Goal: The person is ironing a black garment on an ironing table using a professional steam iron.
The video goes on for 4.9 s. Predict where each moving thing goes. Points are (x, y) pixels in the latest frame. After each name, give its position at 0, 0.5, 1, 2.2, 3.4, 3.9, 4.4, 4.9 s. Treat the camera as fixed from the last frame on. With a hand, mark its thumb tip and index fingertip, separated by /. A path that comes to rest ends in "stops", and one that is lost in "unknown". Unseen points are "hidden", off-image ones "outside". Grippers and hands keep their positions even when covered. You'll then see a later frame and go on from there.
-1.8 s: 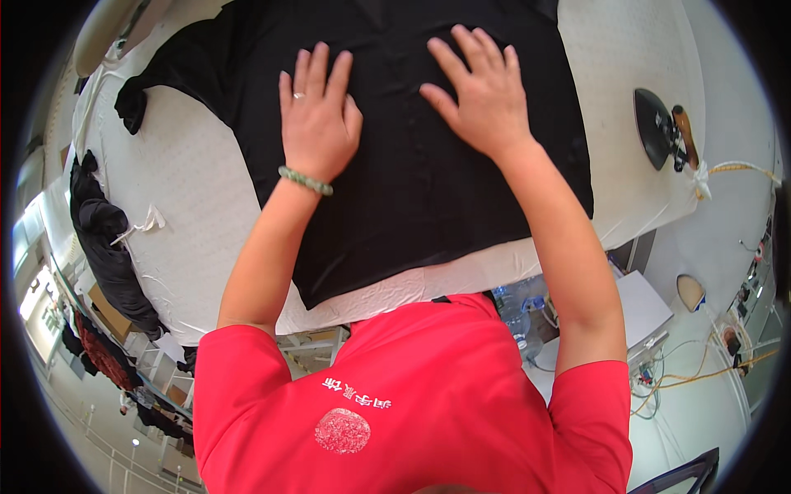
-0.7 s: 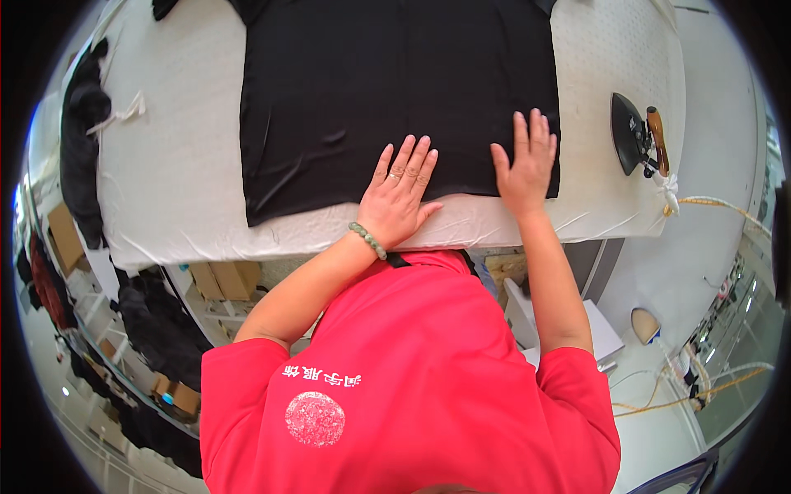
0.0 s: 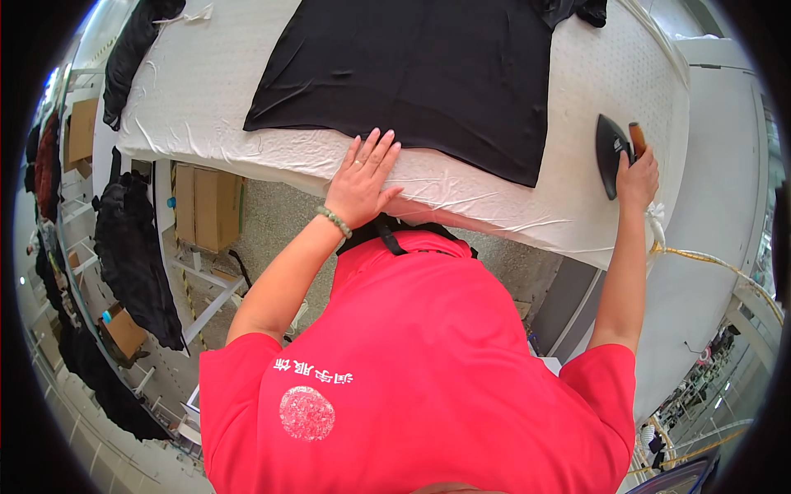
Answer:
steam iron with wooden handle: (618, 154) (594, 161) (403, 144) outside outside (455, 37) outside outside
left hand: (399, 185)/(397, 143) (355, 173)/(350, 136) (423, 52)/(443, 23) outside outside stops
right hand: (626, 152)/(648, 146) (597, 158)/(605, 167) (390, 150)/(433, 140) outside outside (451, 20)/(482, 36) outside outside

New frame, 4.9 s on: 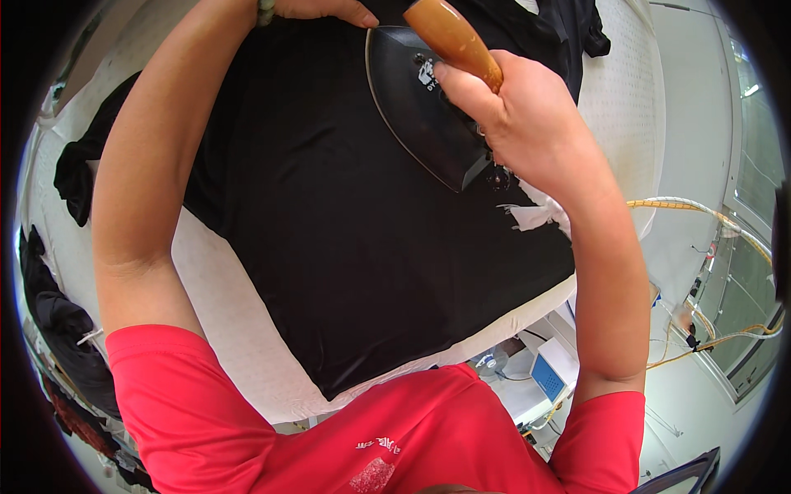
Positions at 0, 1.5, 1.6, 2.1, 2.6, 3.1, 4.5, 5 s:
steam iron with wooden handle: (435, 99) (509, 169) (503, 181) (430, 305) (420, 311) (415, 338) (604, 204) (598, 201)
black long-sleeved garment: (365, 185) (365, 185) (365, 185) (403, 181) (396, 179) (406, 204) (451, 256) (451, 256)
left hand: (365, 32)/outside (290, 276)/(274, 252) (288, 289)/(268, 272) (319, 374)/(315, 375) (322, 374)/(316, 371) (316, 376)/(303, 373) (493, 272)/(488, 243) (547, 283)/(556, 254)
right hand: (445, 86)/(476, 94) (501, 165)/(509, 139) (517, 178)/(524, 154) (452, 323)/(442, 294) (425, 324)/(431, 287) (443, 360)/(434, 332) (616, 205)/(619, 202) (610, 198)/(614, 197)

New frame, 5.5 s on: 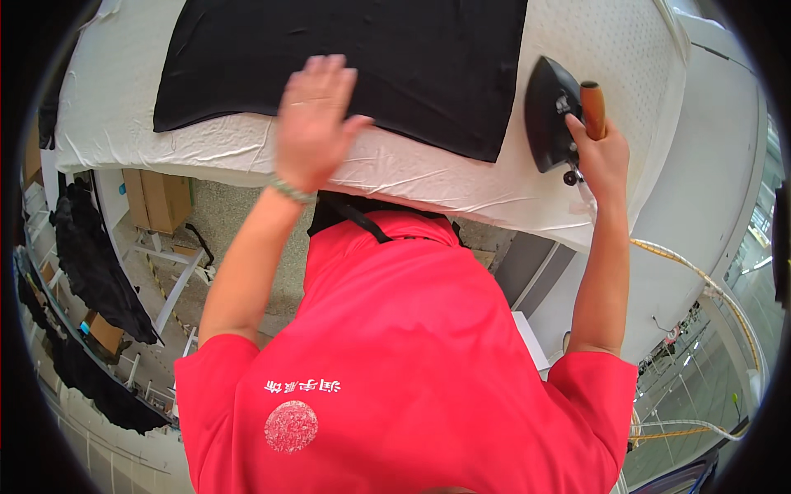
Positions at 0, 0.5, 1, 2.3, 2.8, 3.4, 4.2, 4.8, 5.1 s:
steam iron with wooden handle: (559, 115) (395, 100) (479, 187) (407, 148) (519, 156) (545, 152) stops
black long-sleeved garment: (358, 43) (358, 43) (358, 43) (358, 43) (358, 43) outside (365, 14) (371, 22) outside
left hand: (367, 121)/(355, 74) (269, 130)/(273, 122) (307, 114)/(305, 134) (270, 129)/(275, 129) (356, 119)/(362, 96) (470, 114)/(490, 104) (485, 71)/(494, 71) (490, 76)/(497, 75) (494, 87)/(500, 75)
right hand: (568, 115)/(579, 121) (406, 118)/(422, 83) (484, 198)/(512, 179) (410, 182)/(433, 136) (536, 159)/(553, 151) (483, 156)/(487, 161) (474, 157)/(471, 162) (473, 157)/(467, 162) (469, 159)/(468, 168)

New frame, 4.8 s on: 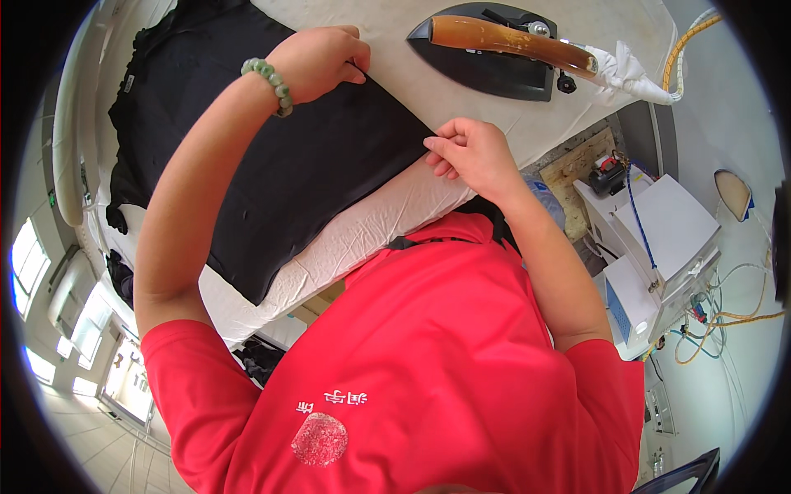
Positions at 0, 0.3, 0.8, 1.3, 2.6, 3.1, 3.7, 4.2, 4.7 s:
steam iron with wooden handle: (492, 49) (492, 49) (492, 49) (453, 97) (336, 20) outside (356, 4) (358, 17) (395, 7)
black long-sleeved garment: (272, 138) (247, 124) (253, 146) (253, 146) (256, 119) (237, 140) (267, 160) (279, 178) (278, 178)
left hand: (354, 78)/(358, 67) (367, 80)/(356, 69) (438, 132)/(375, 75) (431, 137)/(371, 68) outside (373, 91)/(330, 42) (426, 151)/(424, 155) (436, 147)/(435, 154) (428, 134)/(404, 108)
right hand: (428, 142)/(434, 146) (429, 145)/(441, 148) (491, 62)/(498, 24) (450, 114)/(461, 57) (304, 4)/outside outside outside (321, 11)/outside (366, 4)/outside

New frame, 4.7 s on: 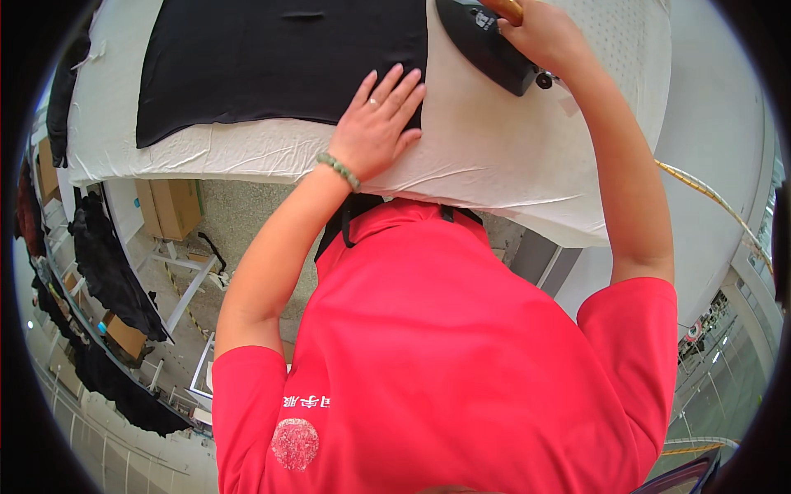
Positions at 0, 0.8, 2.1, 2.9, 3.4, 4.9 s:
steam iron with wooden handle: (489, 41) (482, 58) (475, 148) (502, 106) (324, 63) (531, 65)
black long-sleeved garment: (284, 49) (282, 65) (288, 24) stops
left hand: (412, 128)/(418, 95) (410, 144)/(413, 129) (379, 118)/(370, 71) (390, 171)/(400, 120) (222, 107)/(207, 79) (405, 50)/outside
right hand: (497, 22)/(495, 12) (497, 43)/(504, 28) (509, 166)/(483, 142) (515, 107)/(527, 83) (338, 53)/(351, 31) (545, 54)/(558, 71)

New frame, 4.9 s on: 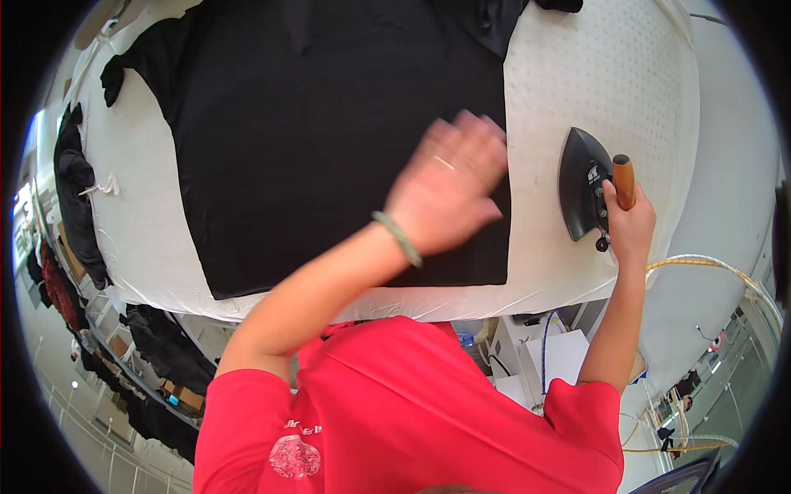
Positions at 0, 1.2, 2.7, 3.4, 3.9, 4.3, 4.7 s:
steam iron with wooden handle: (591, 184) (592, 176) (520, 177) (561, 206) stops
black long-sleeved garment: (334, 136) (334, 136) (334, 136) (315, 154) (316, 171) (306, 186) (285, 209)
left hand: (492, 211)/(501, 151) (459, 153)/(449, 88) (283, 249)/(250, 222) (236, 282)/(233, 286) (238, 287)/(237, 289) (234, 285)/(232, 289) (231, 284)/(229, 288)
right hand: (607, 183)/(615, 192) (611, 173)/(618, 185) (538, 174)/(553, 164) (293, 175)/(284, 159) (188, 102)/(198, 96) (189, 98)/(198, 93) (192, 158)/(195, 147)

